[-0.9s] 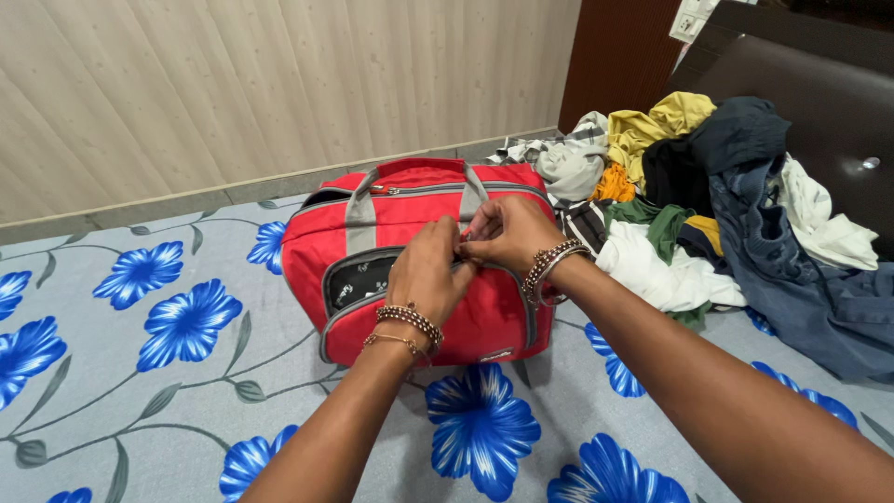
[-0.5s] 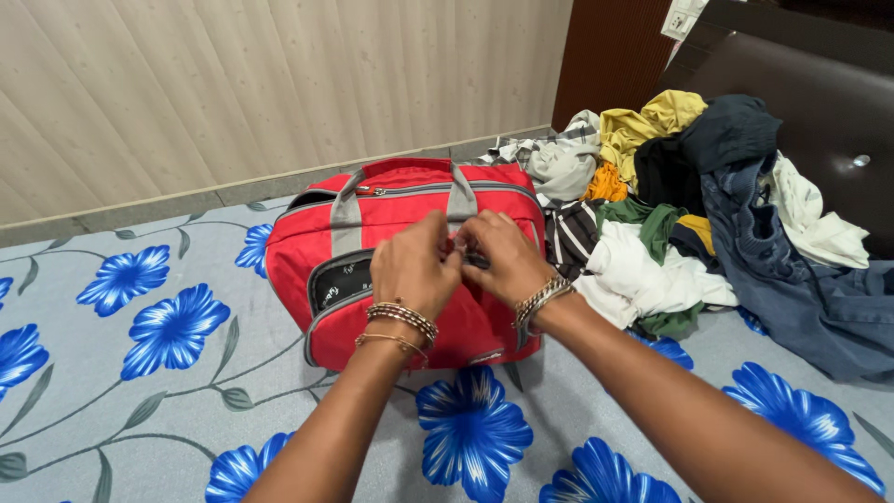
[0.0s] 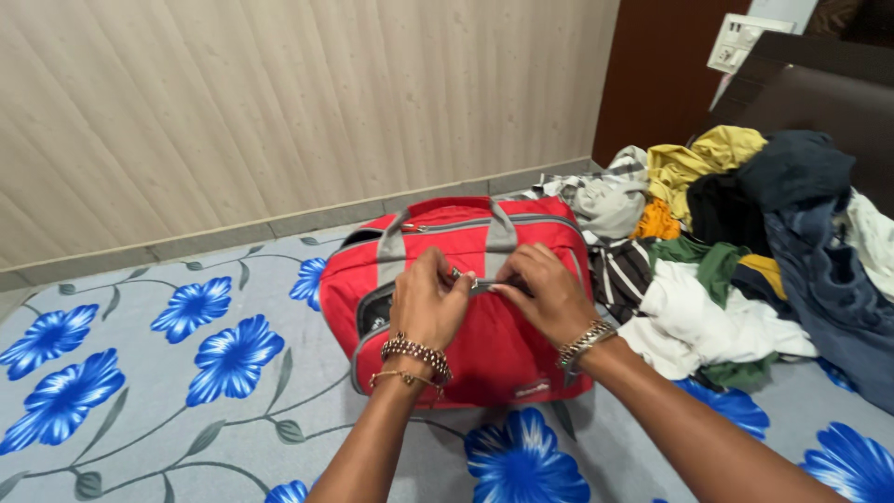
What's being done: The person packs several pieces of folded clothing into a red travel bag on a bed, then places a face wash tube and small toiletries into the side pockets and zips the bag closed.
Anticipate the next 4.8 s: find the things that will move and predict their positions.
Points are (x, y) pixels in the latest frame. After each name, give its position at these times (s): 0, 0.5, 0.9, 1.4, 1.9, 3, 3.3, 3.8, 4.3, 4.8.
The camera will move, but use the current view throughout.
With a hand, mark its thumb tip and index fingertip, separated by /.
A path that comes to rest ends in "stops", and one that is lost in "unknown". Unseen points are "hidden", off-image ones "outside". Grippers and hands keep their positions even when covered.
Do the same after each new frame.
red travel bag: (458, 300) (493, 303) (518, 290) (522, 290) (522, 283) (525, 267) (523, 280) (524, 272) (516, 273) (476, 299)
left hand: (468, 275)/(444, 275) (414, 289)/(395, 298) (425, 267)/(410, 279) (397, 343)/(403, 349) (403, 336)/(402, 349) (406, 335)/(416, 342) (397, 340)/(404, 341) (400, 338)/(409, 336) (399, 344)/(372, 345) (456, 229)/(434, 192)
right hand: (500, 291)/(508, 280) (462, 317)/(457, 288) (446, 277)/(447, 262) (453, 275)/(461, 263) (421, 349)/(408, 321) (416, 288)/(411, 276) (423, 333)/(405, 322) (409, 313)/(413, 312) (411, 323)/(395, 305) (456, 278)/(464, 216)

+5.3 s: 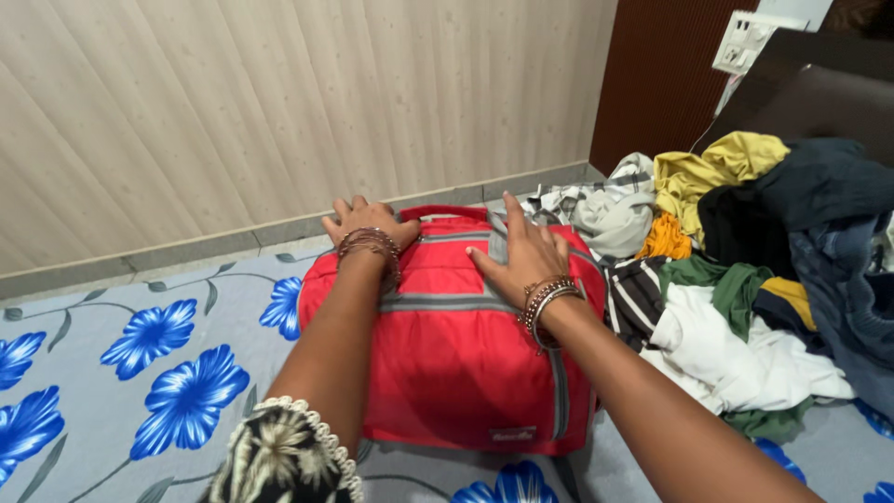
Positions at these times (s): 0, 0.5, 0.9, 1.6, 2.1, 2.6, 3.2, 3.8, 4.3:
red travel bag: (450, 328) (461, 311) (421, 308) (435, 319) (426, 317) (210, 284) (182, 352) (147, 352) (112, 375)
left hand: (417, 227)/(387, 220) (436, 225)/(407, 202) (416, 210)/(394, 192) (412, 217)/(410, 187) (410, 227)/(375, 218) (140, 101)/(122, 102) (112, 280)/(77, 254) (143, 336)/(86, 296) (149, 366)/(139, 301)
right hand: (471, 255)/(513, 191) (491, 235)/(533, 183) (481, 234)/(464, 193) (487, 258)/(521, 207) (446, 218)/(436, 219) (220, 122)/(214, 123) (172, 245)/(164, 237) (178, 357)/(142, 298) (257, 301)/(212, 269)

